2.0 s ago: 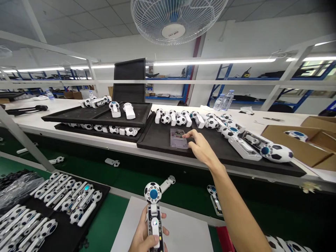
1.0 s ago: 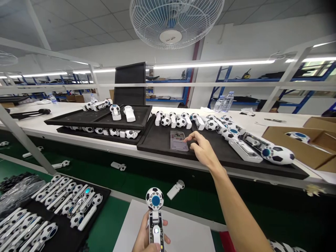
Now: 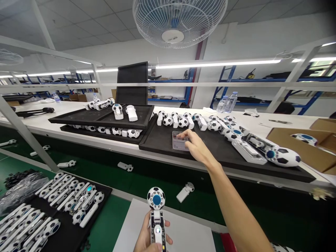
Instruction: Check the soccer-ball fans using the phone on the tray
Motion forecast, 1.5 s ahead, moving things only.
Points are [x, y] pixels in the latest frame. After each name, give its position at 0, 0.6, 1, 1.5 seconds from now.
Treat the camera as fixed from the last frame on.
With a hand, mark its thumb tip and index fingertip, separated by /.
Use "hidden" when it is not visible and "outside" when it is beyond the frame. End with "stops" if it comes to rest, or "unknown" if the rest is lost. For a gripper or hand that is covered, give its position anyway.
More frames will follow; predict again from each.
soccer-ball handheld fan: [157, 220] [163, 194] [167, 196] [167, 205]
left hand: [161, 241]/[156, 211] [172, 212]/[165, 182] [178, 217]/[168, 183] [171, 210]/[169, 196]
right hand: [187, 144]/[183, 140] [194, 147]/[191, 143] stops

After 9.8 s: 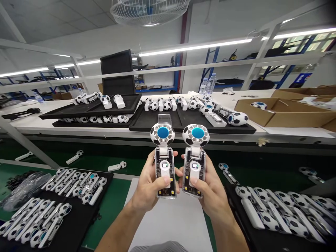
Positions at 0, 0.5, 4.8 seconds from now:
soccer-ball handheld fan: [164, 160] [166, 163] [166, 141]
soccer-ball handheld fan: [195, 160] [196, 162] [164, 126]
right hand: [191, 173]/[192, 149] [193, 174]/[193, 154] [173, 124]/[169, 123]

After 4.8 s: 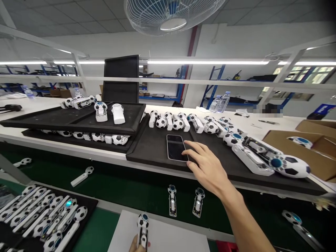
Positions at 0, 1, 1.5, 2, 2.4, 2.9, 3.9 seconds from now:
soccer-ball handheld fan: hidden hidden hidden [158, 237] [159, 244] [157, 247] outside
right hand: [191, 160]/[184, 156] [180, 152]/[171, 144] [184, 154]/[173, 144] [181, 155]/[172, 147] [185, 154]/[173, 144] [190, 157]/[179, 150] [187, 160]/[176, 155]

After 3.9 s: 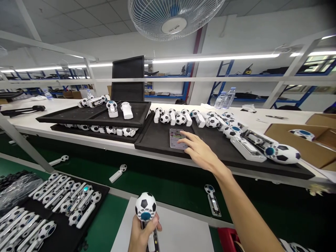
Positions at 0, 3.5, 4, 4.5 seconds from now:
soccer-ball handheld fan: [149, 223] [157, 229] [160, 199] [162, 184]
left hand: [155, 212]/[156, 215] [163, 231]/[159, 240] unknown
right hand: [187, 147]/[177, 145] [187, 143]/[177, 136] [191, 146]/[182, 145] [190, 145]/[181, 142]

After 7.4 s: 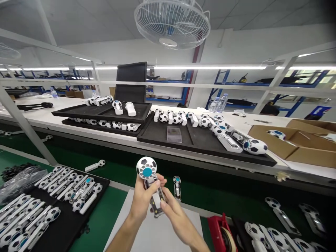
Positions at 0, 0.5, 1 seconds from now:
soccer-ball handheld fan: [152, 185] [163, 179] [170, 195]
left hand: [160, 179]/[155, 174] [175, 168]/[164, 158] [172, 184]/[166, 173]
right hand: [161, 195]/[153, 188] [165, 203]/[161, 180] [165, 212]/[165, 195]

